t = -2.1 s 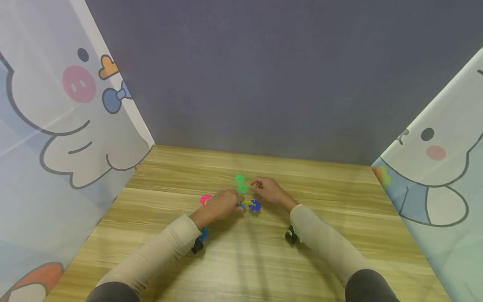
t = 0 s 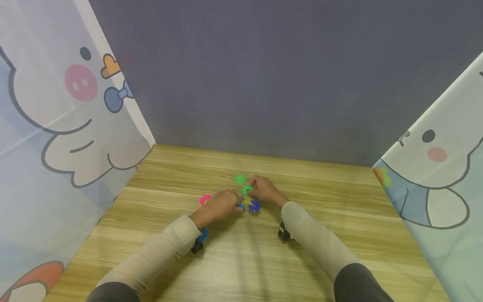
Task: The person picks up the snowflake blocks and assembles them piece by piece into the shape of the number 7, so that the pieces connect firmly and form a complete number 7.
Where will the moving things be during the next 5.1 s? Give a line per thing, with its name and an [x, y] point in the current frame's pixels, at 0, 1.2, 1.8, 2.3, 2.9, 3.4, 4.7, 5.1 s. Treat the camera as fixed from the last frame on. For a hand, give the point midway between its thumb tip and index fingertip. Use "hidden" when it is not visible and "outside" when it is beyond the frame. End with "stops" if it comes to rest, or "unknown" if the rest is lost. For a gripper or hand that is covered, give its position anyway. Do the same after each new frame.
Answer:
green snowflake block: [247, 190] [260, 195] [265, 200] [264, 199] [264, 198] [263, 199] [261, 202] [261, 203]
right hand: [248, 193] [262, 202] [268, 207] [265, 208] [264, 207] [264, 207] [259, 187] [251, 183]

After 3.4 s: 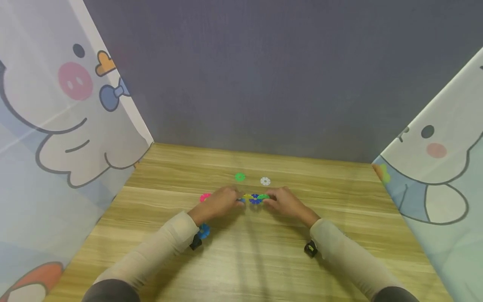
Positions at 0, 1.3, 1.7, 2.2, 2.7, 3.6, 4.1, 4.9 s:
green snowflake block: [240, 177] [240, 177] [240, 177] [239, 176] [239, 176] [242, 177] [253, 183] [269, 197]
right hand: [264, 205] [258, 184] [250, 181] [242, 178] [238, 176] [246, 181] [253, 182] [269, 195]

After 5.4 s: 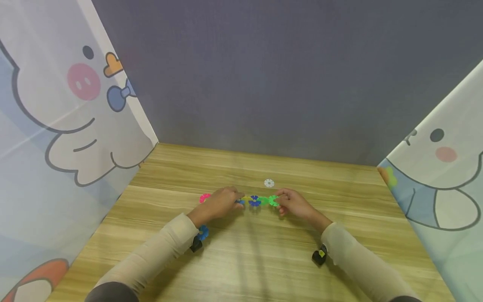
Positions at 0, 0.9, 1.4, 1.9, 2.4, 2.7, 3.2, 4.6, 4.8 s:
multicolored snowflake block chain: [208, 198] [209, 197] [210, 198] [215, 188] [219, 187] [216, 191] [213, 193] stops
green snowflake block: [273, 200] [271, 198] [271, 200] [268, 198] [264, 200] [262, 200] [260, 201] stops
left hand: [243, 205] [244, 203] [245, 203] [248, 198] [260, 203] [265, 205] [262, 208] [256, 206] [256, 206]
right hand: [275, 201] [272, 199] [272, 201] [270, 200] [265, 201] [264, 201] [262, 203] [270, 185] [271, 187]

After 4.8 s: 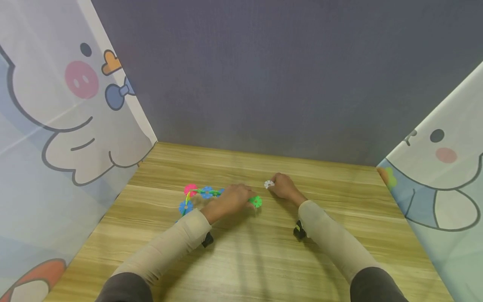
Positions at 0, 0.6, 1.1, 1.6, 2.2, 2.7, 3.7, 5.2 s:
multicolored snowflake block chain: [208, 193] [208, 193] [207, 193] [207, 194] [208, 193] [209, 193] [210, 194] [248, 177]
green snowflake block: [257, 202] [257, 202] [257, 201] [257, 200] [258, 200] [259, 197] [260, 198] [285, 195]
white snowflake block: [269, 184] [269, 187] [269, 197] [267, 200] [267, 198] [269, 197] [269, 198] [295, 198]
left hand: [256, 206] [255, 206] [256, 206] [255, 207] [256, 206] [258, 202] [259, 202] [223, 176]
right hand: [271, 187] [271, 190] [269, 202] [268, 206] [266, 206] [267, 203] [267, 202] [294, 202]

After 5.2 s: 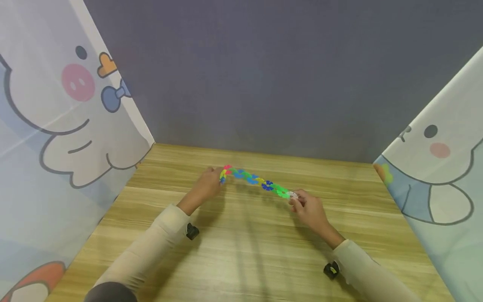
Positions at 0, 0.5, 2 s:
multicolored snowflake block chain: [246, 176] [249, 178] [265, 195]
dark blue snowflake block: [267, 185] [271, 188] [267, 216]
green snowflake block: [275, 188] [278, 191] [268, 225]
green snowflake block: [283, 193] [286, 195] [267, 234]
white snowflake block: [293, 195] [296, 197] [271, 243]
left hand: [221, 176] [223, 175] [252, 174]
right hand: [292, 200] [296, 203] [269, 251]

